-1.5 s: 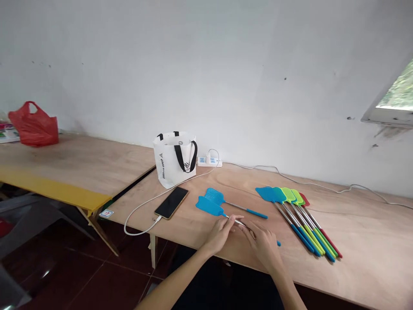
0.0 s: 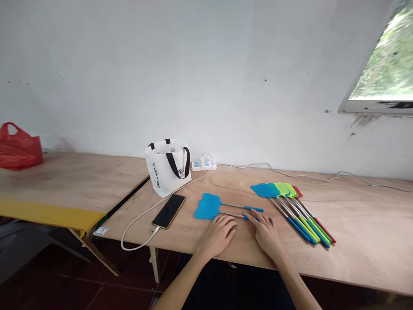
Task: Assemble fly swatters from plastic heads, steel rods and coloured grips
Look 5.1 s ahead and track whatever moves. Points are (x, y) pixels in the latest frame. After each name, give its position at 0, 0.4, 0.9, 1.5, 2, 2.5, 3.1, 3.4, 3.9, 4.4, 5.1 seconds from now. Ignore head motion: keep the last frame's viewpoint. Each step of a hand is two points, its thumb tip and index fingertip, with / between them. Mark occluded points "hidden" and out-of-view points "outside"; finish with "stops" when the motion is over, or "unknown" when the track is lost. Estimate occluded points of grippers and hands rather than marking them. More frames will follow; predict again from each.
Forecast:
blue fly swatter: (228, 214) (230, 212) (230, 212) (230, 212) (230, 212) (230, 212) (230, 210) (247, 206) (267, 206) (271, 209) (271, 209)
blue fly swatter: (231, 205) (231, 205) (231, 205) (231, 205) (231, 205) (231, 205) (230, 206) (249, 203) (272, 206) (276, 208) (276, 208)
right hand: (261, 229)/(244, 214) (247, 229)/(236, 224) (245, 227)/(237, 222) (245, 226)/(238, 221) (245, 226)/(238, 221) (245, 226)/(238, 220) (246, 213)/(241, 211) (260, 216)/(258, 216) (277, 220)/(276, 216) (265, 223)/(255, 214) (259, 224)/(253, 216)

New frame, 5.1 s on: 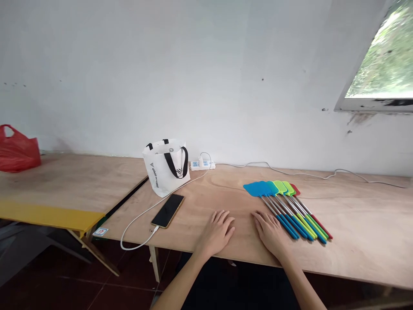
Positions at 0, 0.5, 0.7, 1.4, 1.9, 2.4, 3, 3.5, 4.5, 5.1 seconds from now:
stack of blue swatter heads: (258, 189) (258, 189) (258, 189) (264, 187) (270, 187) (276, 187) (277, 187) (277, 186) hidden (276, 187)
bunch of steel rods with blue grips: (283, 217) (283, 217) (283, 217) (286, 217) (289, 217) (292, 217) (293, 217) (295, 217) hidden (296, 218)
stack of lime and blue swatter heads: (279, 187) (279, 187) (279, 187) (280, 186) (284, 187) (289, 187) (290, 188) (290, 188) hidden (288, 188)
bunch of lime, green and red fly swatters: (305, 210) (305, 210) (305, 210) (306, 210) (308, 213) (311, 215) (312, 215) (313, 215) hidden (306, 209)
right hand: (258, 222)/(252, 214) (259, 220)/(253, 214) (269, 216)/(269, 207) (272, 202)/(290, 192) unknown

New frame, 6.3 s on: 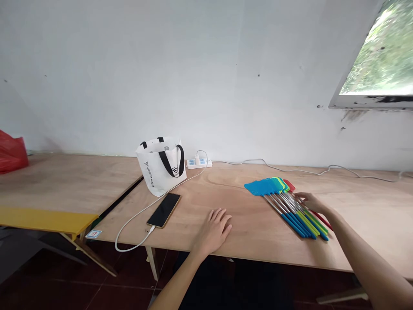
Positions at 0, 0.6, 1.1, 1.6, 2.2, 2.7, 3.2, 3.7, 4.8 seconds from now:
stack of blue swatter heads: (260, 187) (260, 187) (270, 184) (269, 184) (270, 185) (272, 184) (274, 183) (277, 184) (243, 166)
bunch of steel rods with blue grips: (286, 214) (286, 214) (292, 215) (291, 216) (289, 215) (293, 214) (292, 210) (295, 214) (232, 211)
bunch of steel rods with lime and blue grips: (304, 216) (304, 216) hidden hidden (314, 224) (307, 215) stops
left hand: (231, 225)/(232, 218) (231, 225)/(232, 218) (231, 225)/(232, 218) (231, 225)/(232, 218) (231, 225)/(232, 218) (231, 226)/(232, 218) (231, 225)/(232, 218) (231, 225)/(232, 218) (197, 194)/(220, 194)

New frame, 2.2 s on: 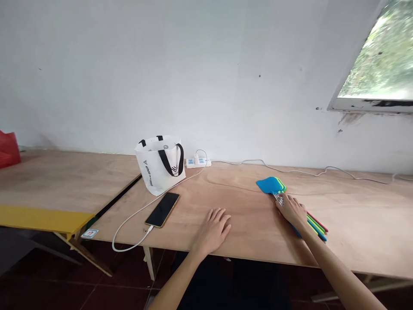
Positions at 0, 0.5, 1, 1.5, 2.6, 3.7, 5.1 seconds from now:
stack of blue swatter heads: (269, 185) (272, 185) (273, 184) (277, 184) (245, 166) (212, 244) (192, 218)
bunch of steel rods with blue grips: (288, 215) (291, 214) (291, 210) (294, 214) (234, 211) (246, 202) (309, 202)
bunch of steel rods with lime and blue grips: (312, 225) (305, 215) stops
left hand: (230, 225)/(231, 218) (230, 226)/(231, 218) (230, 225)/(231, 218) (231, 225)/(232, 218) (197, 193)/(221, 194) unknown
right hand: (278, 202)/(279, 199) (281, 200)/(283, 199) (286, 199)/(284, 199) (287, 199)/(290, 197) (235, 194)/(234, 197) (233, 216)/(228, 220) (292, 191)/(287, 194)

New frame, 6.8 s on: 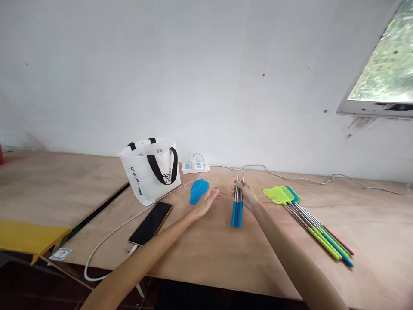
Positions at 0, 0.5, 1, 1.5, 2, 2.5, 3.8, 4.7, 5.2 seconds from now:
bunch of steel rods with blue grips: (238, 204) (262, 246) (248, 235) (239, 219) (231, 217) stops
stack of lime and blue swatter heads: (278, 195) (278, 195) (278, 195) (278, 195) (278, 195) (281, 192) (285, 192) (216, 244) (202, 271)
bunch of steel rods with lime and blue grips: (314, 232) (314, 232) (314, 232) (314, 232) (311, 230) (308, 221) (316, 224) (264, 233) (266, 245)
left hand: (219, 192)/(222, 191) (245, 215)/(244, 223) (244, 217)/(244, 218) (245, 223)/(246, 213) (253, 227)/(248, 220) (248, 225)/(246, 220) (248, 226)/(246, 218) (203, 230)/(238, 216) (190, 249)/(217, 223)
right hand: (234, 178)/(236, 182) (237, 185)/(234, 187) (234, 194)/(232, 198) (240, 195)/(241, 191) (290, 209)/(294, 207) (295, 210)/(292, 206) (295, 204)/(297, 207) (244, 229)/(242, 233) (238, 235)/(236, 231)

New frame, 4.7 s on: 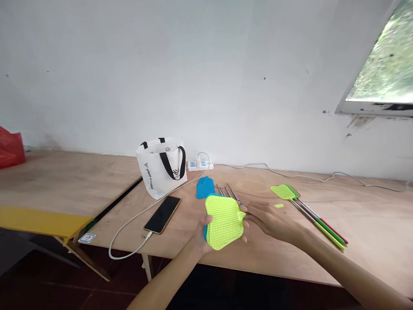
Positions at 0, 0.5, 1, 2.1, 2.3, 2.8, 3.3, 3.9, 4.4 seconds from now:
stack of lime and blue swatter heads: (224, 221) (215, 240) (142, 209) (210, 199) (210, 204) (212, 205) (209, 200) stops
bunch of steel rods with lime and blue grips: (263, 210) (265, 219) (317, 212) (263, 205) (253, 202) (241, 199) stops
bunch of lime, green and red fly swatters: (307, 212) (307, 212) (307, 212) (307, 212) (307, 212) (307, 212) (310, 211) (307, 206) (299, 193)
left hand: (212, 212)/(242, 204) (204, 224)/(224, 207) (135, 199)/(152, 180) (211, 212)/(219, 194) (215, 219)/(219, 198) (221, 230)/(226, 207) (220, 221)/(224, 204) (218, 216)/(222, 199) (220, 199)/(223, 188)
right hand: (247, 216)/(245, 221) (242, 223)/(239, 220) (301, 204)/(297, 206) (242, 189)/(243, 190) (233, 186)/(234, 185) (239, 187)/(241, 183) (299, 205)/(300, 206) (303, 212)/(300, 203) (295, 198)/(292, 196)

